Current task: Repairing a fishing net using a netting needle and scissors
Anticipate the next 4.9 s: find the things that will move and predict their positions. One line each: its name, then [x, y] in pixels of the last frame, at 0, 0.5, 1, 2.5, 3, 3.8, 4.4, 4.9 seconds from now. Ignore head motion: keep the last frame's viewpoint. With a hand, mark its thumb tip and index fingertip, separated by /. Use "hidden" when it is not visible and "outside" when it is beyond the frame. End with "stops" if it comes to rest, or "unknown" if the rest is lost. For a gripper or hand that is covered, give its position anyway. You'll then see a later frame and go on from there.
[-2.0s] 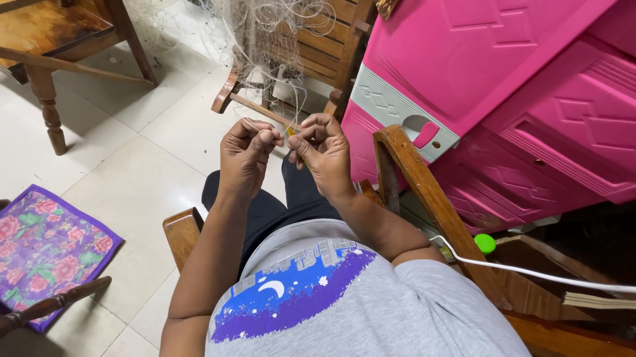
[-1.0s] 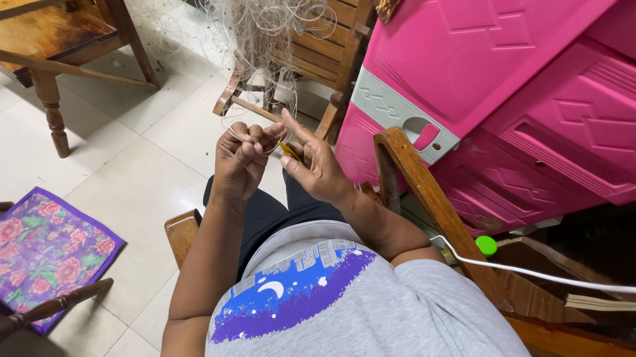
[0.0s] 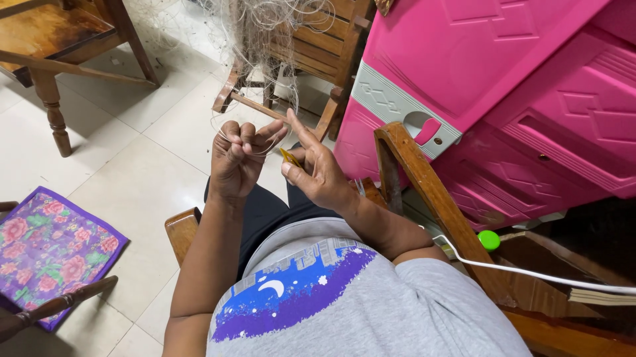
yellow netting needle: [291, 159] [284, 154] [283, 142] [285, 116] [257, 106] [286, 104] [268, 129] [253, 133]
fishing net: [264, 38] [259, 42] [261, 42] [229, 41] [226, 40] [239, 46] [245, 46] [248, 46]
left hand: [239, 147]/[237, 143] [243, 141]/[240, 138] [268, 145]/[261, 144] [217, 144]/[206, 139] [224, 154]/[208, 148] [236, 153]/[226, 152] [228, 149]/[229, 145] [244, 145]/[241, 143]
right hand: [285, 167]/[290, 111] [289, 156]/[289, 146] [290, 141]/[275, 124] [287, 118]/[279, 113] [260, 111]/[240, 96] [260, 117]/[259, 128] [252, 137]/[255, 130] [248, 136]/[242, 137]

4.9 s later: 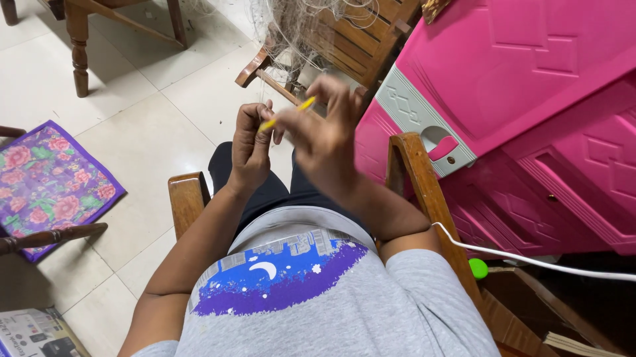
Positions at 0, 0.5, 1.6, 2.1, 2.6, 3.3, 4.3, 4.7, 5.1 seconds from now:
yellow netting needle: [288, 113] [262, 182] [299, 153] [297, 145] [309, 142] [303, 143] [337, 172] [304, 174] [316, 179]
fishing net: [300, 28] [318, 25] [305, 30] [304, 28] [302, 27] [307, 29] [307, 28] [314, 32] [314, 30]
left hand: [273, 124]/[271, 122] [279, 134]/[261, 123] [280, 134]/[259, 128] [270, 126]/[255, 125] [266, 123]/[250, 123] [278, 130]/[269, 132] [284, 130]/[279, 131] stops
right hand: [282, 115]/[277, 115] [233, 213]/[224, 214] [306, 152]/[296, 139] [304, 147]/[299, 134] [319, 144]/[310, 134] [312, 141]/[307, 138] [327, 176]/[326, 174] [288, 174]/[283, 155] [302, 171]/[288, 165]

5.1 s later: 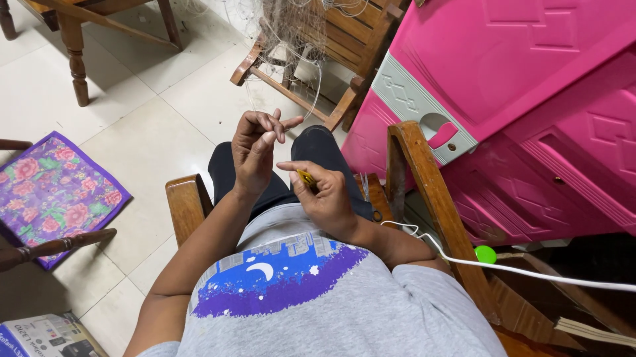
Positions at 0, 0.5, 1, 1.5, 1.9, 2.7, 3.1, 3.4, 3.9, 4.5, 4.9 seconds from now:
yellow netting needle: [308, 179] [323, 185] [341, 153] [354, 124] [325, 141] [327, 120] [306, 122] [293, 130] [350, 128] [351, 153] [317, 186]
left hand: [270, 132]/[267, 130] [266, 131]/[263, 129] [266, 125]/[258, 107] [246, 125]/[258, 119] [282, 124]/[274, 119] [273, 112]/[275, 118] [280, 115]/[282, 118] [286, 119]/[284, 122] [262, 111]/[267, 111] [256, 109]/[262, 110] [269, 116]/[273, 119]
right hand: [293, 172]/[279, 167] [308, 172]/[292, 168] [319, 146]/[305, 149] [333, 117]/[321, 118] [299, 132]/[285, 131] [304, 113]/[301, 105] [297, 120]/[297, 115] [281, 132]/[278, 125] [351, 134]/[348, 127] [330, 137]/[326, 138] [287, 188]/[286, 186]

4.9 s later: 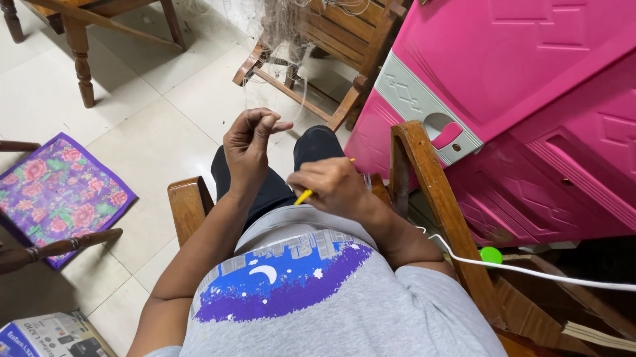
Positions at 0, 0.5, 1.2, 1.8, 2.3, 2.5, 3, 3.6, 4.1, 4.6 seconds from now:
yellow netting needle: [320, 184] [306, 186] [276, 206] [281, 78] [257, 96] [248, 109] [266, 133] [244, 221] [310, 181] [314, 189]
fishing net: [284, 25] [274, 21] [258, 23] [244, 34] [254, 23] [255, 21] [259, 21] [275, 21] [269, 25] [269, 28]
left hand: [271, 115]/[275, 117] [232, 115]/[242, 130] [255, 138]/[241, 139] [236, 129]/[228, 130] [234, 131]/[228, 128] [235, 129]/[229, 126] [243, 135]/[237, 132] [248, 135]/[243, 134] [252, 136]/[247, 137] [237, 133]/[231, 137]
right hand: [290, 187]/[289, 185] [283, 174]/[277, 173] [261, 237]/[235, 187] [251, 83]/[252, 98] [242, 108]/[239, 115] [244, 113]/[235, 126] [236, 154]/[227, 158] [234, 272]/[233, 270] [282, 161]/[279, 143] [284, 163]/[276, 164]

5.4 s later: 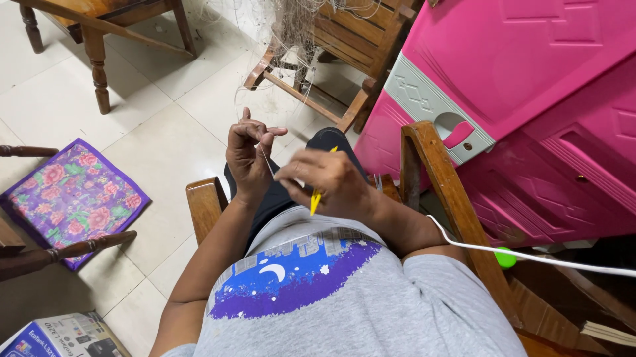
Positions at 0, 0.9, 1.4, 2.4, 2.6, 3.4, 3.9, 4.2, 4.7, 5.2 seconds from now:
yellow netting needle: [321, 185] [315, 91] [294, 105] [338, 118] [339, 156] [378, 174] [303, 144] [287, 138] [287, 139] [300, 140]
left hand: [270, 134]/[261, 139] [243, 117]/[249, 122] [245, 119]/[252, 123] [252, 110]/[255, 115] [254, 112]/[256, 118] [243, 108]/[249, 113] [260, 141]/[256, 130] [266, 142]/[261, 129] [231, 124]/[266, 137] [253, 157]/[284, 142]
right hand: [281, 176]/[277, 177] [290, 99]/[287, 101] [286, 104]/[276, 113] [338, 132]/[339, 128] [321, 163]/[318, 144] [348, 172]/[341, 170] [311, 144]/[291, 148] [295, 142]/[291, 136] [296, 141]/[300, 139] [297, 137]/[297, 129]

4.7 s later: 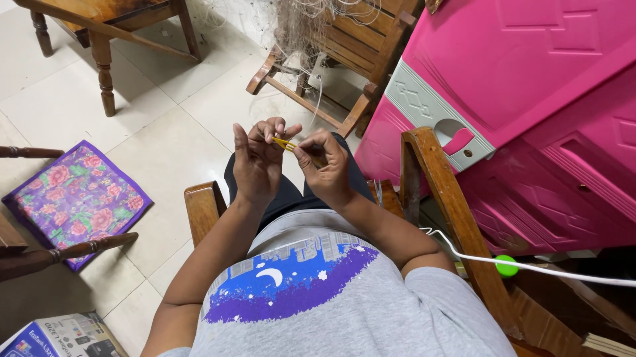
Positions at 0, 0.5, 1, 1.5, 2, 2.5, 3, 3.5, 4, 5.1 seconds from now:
yellow netting needle: [287, 145] [299, 147] [362, 147] [392, 144] [367, 137] [327, 185] [321, 182] [293, 179] [283, 184] [258, 191]
fishing net: [300, 28] [305, 28] [292, 31] [289, 45] [297, 36] [305, 27] stops
metal scissors: [379, 193] [379, 193] [379, 193] [379, 193] [379, 193] [379, 193] [382, 201] [383, 204] [385, 206] [355, 184]
left hand: [232, 129]/[267, 142] [253, 162]/[284, 147] [241, 134]/[250, 131] [266, 114]/[248, 128] [254, 93]/[234, 82] [321, 200]/[326, 161] [310, 163]/[326, 172] [282, 161]/[298, 168] [268, 164]/[287, 171] [237, 164]/[261, 169]
right hand: [296, 147]/[300, 145] [296, 144]/[296, 136] [343, 150]/[341, 131] [371, 136]/[368, 133] [350, 145]/[348, 154] [319, 188]/[313, 186] [352, 167]/[345, 158] [392, 218]/[391, 219] [386, 223]/[390, 223] [358, 199]/[360, 198]

